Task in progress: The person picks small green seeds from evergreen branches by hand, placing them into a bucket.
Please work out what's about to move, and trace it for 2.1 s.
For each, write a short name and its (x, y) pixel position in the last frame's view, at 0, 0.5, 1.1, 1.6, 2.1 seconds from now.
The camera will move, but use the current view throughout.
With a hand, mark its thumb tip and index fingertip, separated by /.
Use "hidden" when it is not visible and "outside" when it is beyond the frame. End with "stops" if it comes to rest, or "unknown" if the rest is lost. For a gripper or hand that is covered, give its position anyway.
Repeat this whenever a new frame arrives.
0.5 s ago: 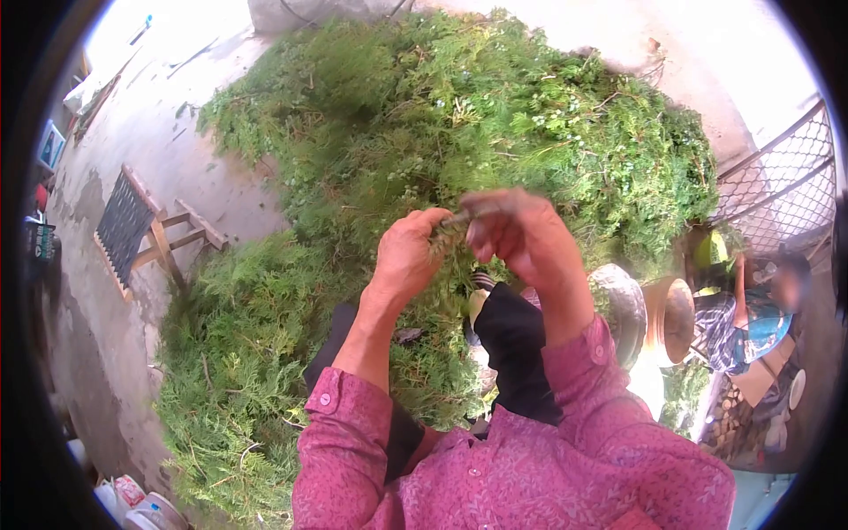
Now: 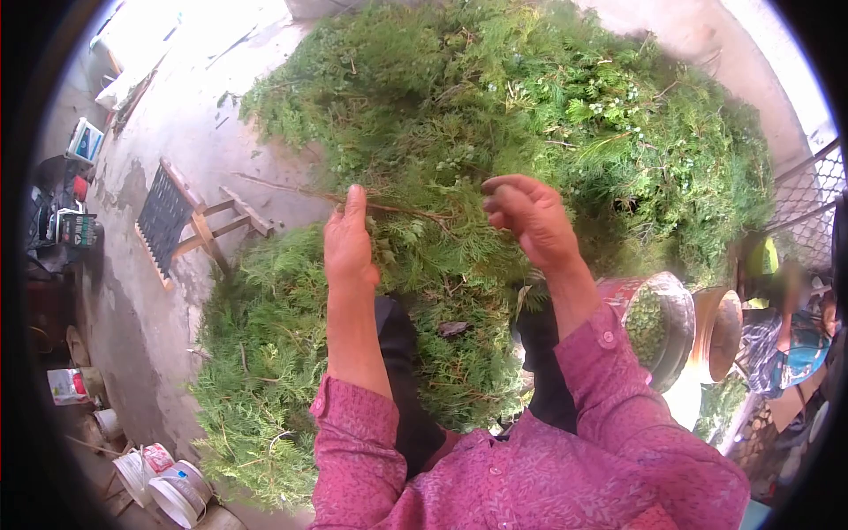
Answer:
evergreen branch with long brown stem: (411, 213) (418, 214) (523, 205) (456, 237) (454, 230)
left hand: (357, 182)/(346, 205) (380, 178)/(394, 187) (435, 217)/(418, 211) (456, 204)/(449, 232) (483, 225)/(475, 226)
right hand: (499, 193)/(487, 187) (460, 220)/(459, 197) (553, 151)/(547, 149) (500, 186)/(496, 183) (468, 194)/(468, 188)

